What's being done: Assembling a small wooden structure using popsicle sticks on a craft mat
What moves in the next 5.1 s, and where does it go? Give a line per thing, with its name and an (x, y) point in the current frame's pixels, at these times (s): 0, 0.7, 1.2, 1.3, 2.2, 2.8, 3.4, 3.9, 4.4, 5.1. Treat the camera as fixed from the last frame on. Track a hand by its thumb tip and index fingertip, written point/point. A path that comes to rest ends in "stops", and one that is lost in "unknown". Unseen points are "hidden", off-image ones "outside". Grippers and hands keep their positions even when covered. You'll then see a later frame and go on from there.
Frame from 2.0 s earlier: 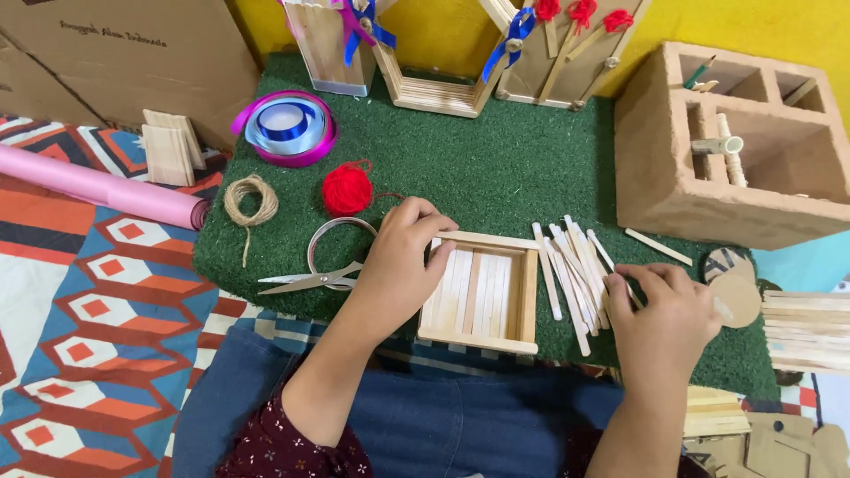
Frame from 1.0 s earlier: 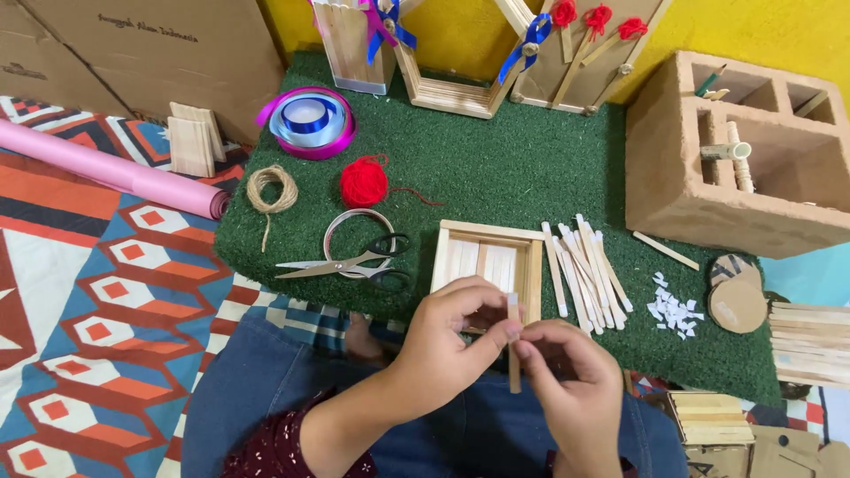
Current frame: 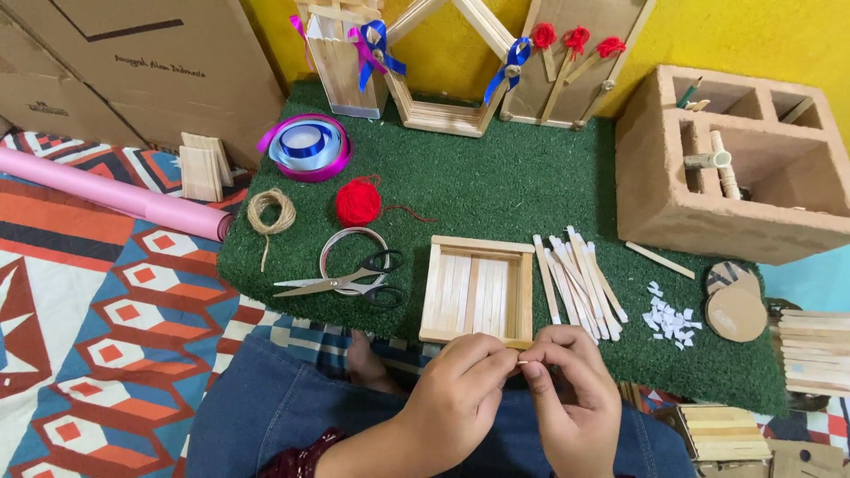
popsicle stick with taped ends: (521, 362) (525, 364) (525, 366) (525, 366) (528, 375) (523, 382) (525, 411) (506, 368) (476, 322) (475, 332)
left hand: (501, 380)/(521, 363) (507, 374)/(524, 354) (505, 376)/(522, 352) (504, 376)/(524, 353) (513, 382)/(527, 363) (518, 397)/(522, 382) (527, 387)/(518, 389) (496, 345)/(483, 331) (446, 304)/(438, 298) (512, 361)/(512, 349)
right hand: (523, 367)/(520, 361) (523, 370)/(528, 363) (527, 382)/(544, 371) (527, 377)/(551, 365) (528, 388)/(538, 378) (528, 381)/(538, 378) (573, 377)/(577, 376) (687, 314)/(688, 301) (691, 320)/(689, 302) (522, 368)/(531, 356)

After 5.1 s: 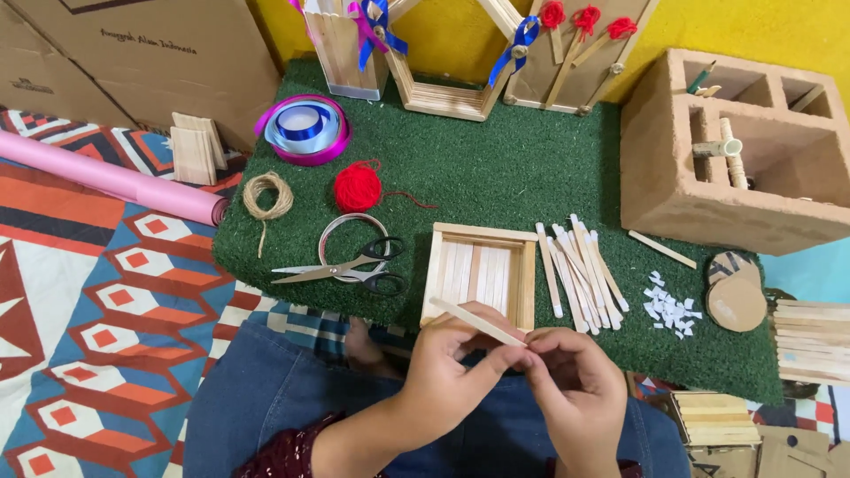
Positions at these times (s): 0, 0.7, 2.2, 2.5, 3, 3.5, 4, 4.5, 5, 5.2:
popsicle stick with taped ends: (479, 324) (507, 313) (485, 308) (486, 320) (486, 328) (480, 318) (492, 320) (485, 316) stops
left hand: (518, 355)/(519, 343) (515, 349)/(508, 345) (506, 347)/(498, 351) (511, 356)/(500, 354) (514, 355)/(500, 354) (511, 352)/(498, 355) (514, 351)/(502, 354) (511, 353)/(499, 356) stops
right hand: (527, 361)/(535, 349) (515, 365)/(525, 351) (511, 368)/(526, 356) (515, 372)/(526, 355) (515, 372)/(523, 354) (514, 371)/(527, 356) (511, 371)/(520, 347) (519, 368)/(530, 353) (512, 374)/(524, 360) (510, 367)/(518, 354)

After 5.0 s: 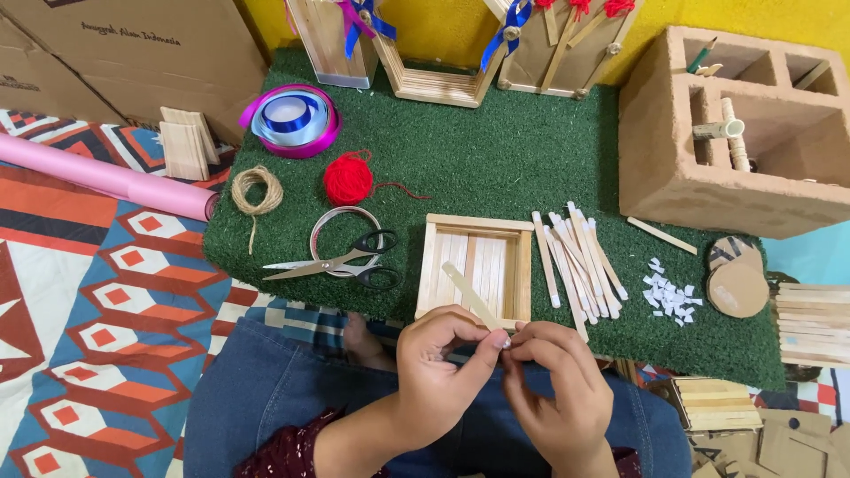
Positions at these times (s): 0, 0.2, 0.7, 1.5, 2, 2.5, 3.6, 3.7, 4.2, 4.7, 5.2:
popsicle stick with taped ends: (475, 301) (475, 301) (485, 305) (481, 295) (484, 303) (434, 241) (468, 232) (467, 231) (474, 223) stops
left hand: (500, 341)/(487, 344) (501, 342)/(487, 344) (504, 346)/(493, 347) (502, 341)/(493, 341) (505, 345)/(498, 348) (449, 281)/(444, 274) (439, 235)/(443, 219) (442, 235)/(446, 220) (430, 234)/(433, 196) (426, 226)/(442, 208) (424, 223)/(442, 214)
right hand: (505, 366)/(517, 351) (503, 359)/(510, 345) (512, 357)/(521, 342) (510, 356)/(528, 351) (514, 351)/(519, 341) (681, 303)/(681, 298) (505, 261)/(499, 233) (499, 256)/(500, 242) (509, 226)/(504, 226) (510, 224)/(499, 224) (520, 227)/(515, 214)

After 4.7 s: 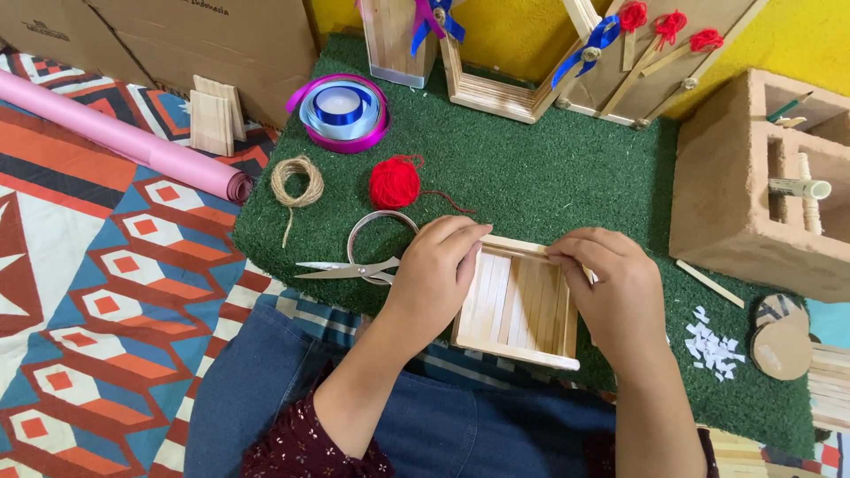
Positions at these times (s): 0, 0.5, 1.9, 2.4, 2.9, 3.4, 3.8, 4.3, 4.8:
left hand: (476, 244)/(494, 227) (473, 240)/(493, 233) (466, 241)/(495, 229) (469, 248)/(498, 238) (455, 263)/(490, 234) (451, 255)/(481, 229) (453, 256)/(482, 231) (455, 247)/(490, 224) (449, 254)/(466, 213)
right hand: (562, 253)/(551, 252) (572, 257)/(570, 244) (582, 266)/(580, 259) (580, 268)/(571, 256) (580, 277)/(570, 259) (585, 267)/(570, 254) (579, 270)/(568, 259) (576, 277)/(572, 260) (632, 323)/(642, 320)

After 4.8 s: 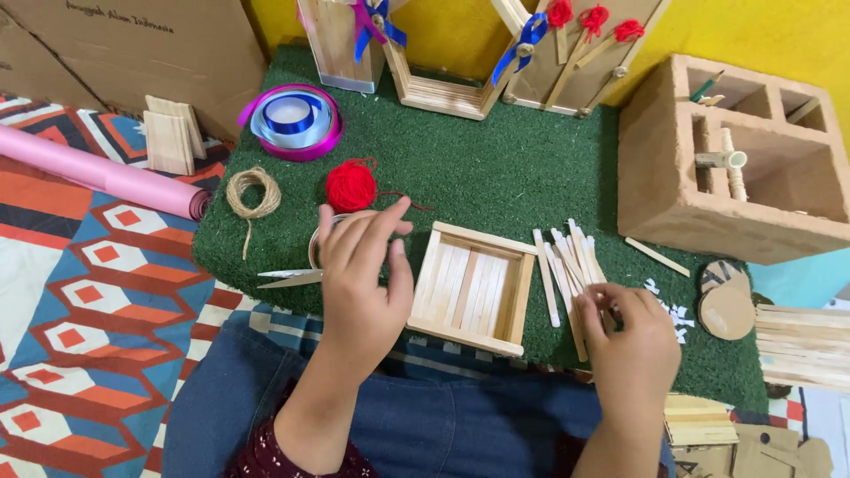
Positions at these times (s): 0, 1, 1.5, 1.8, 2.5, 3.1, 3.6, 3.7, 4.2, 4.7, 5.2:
popsicle stick with taped ends: (594, 276) (488, 388) (510, 350) stops
left hand: (399, 247)/(408, 207) (487, 388)/(504, 366) (495, 387)/(520, 349) (493, 382)/(519, 343) (493, 384)/(521, 345) (495, 387)/(522, 345) (498, 383)/(522, 343) (498, 384)/(523, 344) (493, 382)/(517, 337) (498, 384)/(521, 340) (501, 389)/(528, 345)
right hand: (585, 300)/(594, 296) (508, 389)/(519, 369) (505, 374)/(518, 354) (508, 377)/(514, 360) (506, 377)/(514, 362) (508, 373)/(521, 357) (504, 374)/(516, 361) (507, 372)/(518, 356) (507, 369)/(516, 350) (508, 368)/(520, 352) (515, 369)/(527, 348)

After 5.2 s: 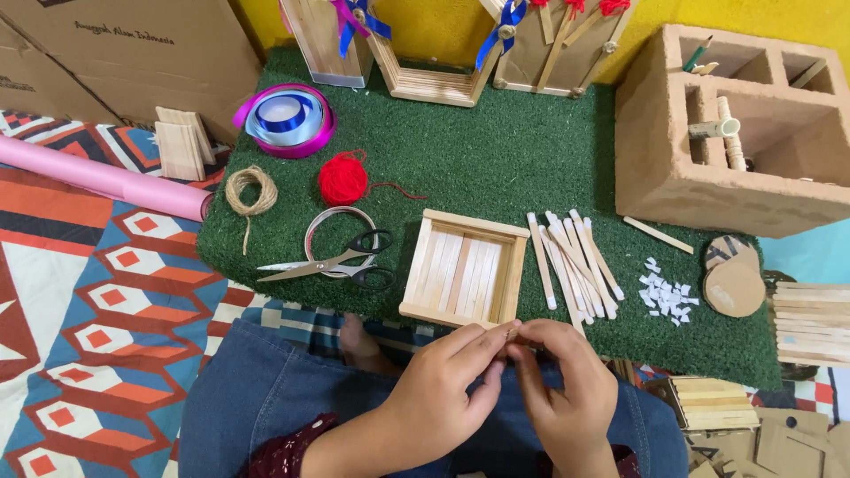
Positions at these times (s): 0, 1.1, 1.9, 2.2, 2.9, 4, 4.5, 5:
popsicle stick with taped ends: (510, 333) (515, 334) (515, 338) (487, 346) (461, 315) (467, 310) stops
left hand: (496, 370)/(521, 324) (501, 368)/(527, 322) (502, 378)/(527, 341) (487, 342)/(497, 301) (457, 313)/(449, 281) (487, 347)/(482, 348) (486, 348)/(478, 352) (485, 348)/(477, 353)
right hand: (513, 351)/(524, 330) (517, 345)/(523, 333) (526, 343)/(523, 336) (682, 311)/(683, 301) (577, 339)/(579, 318) (495, 363)/(505, 351) stops

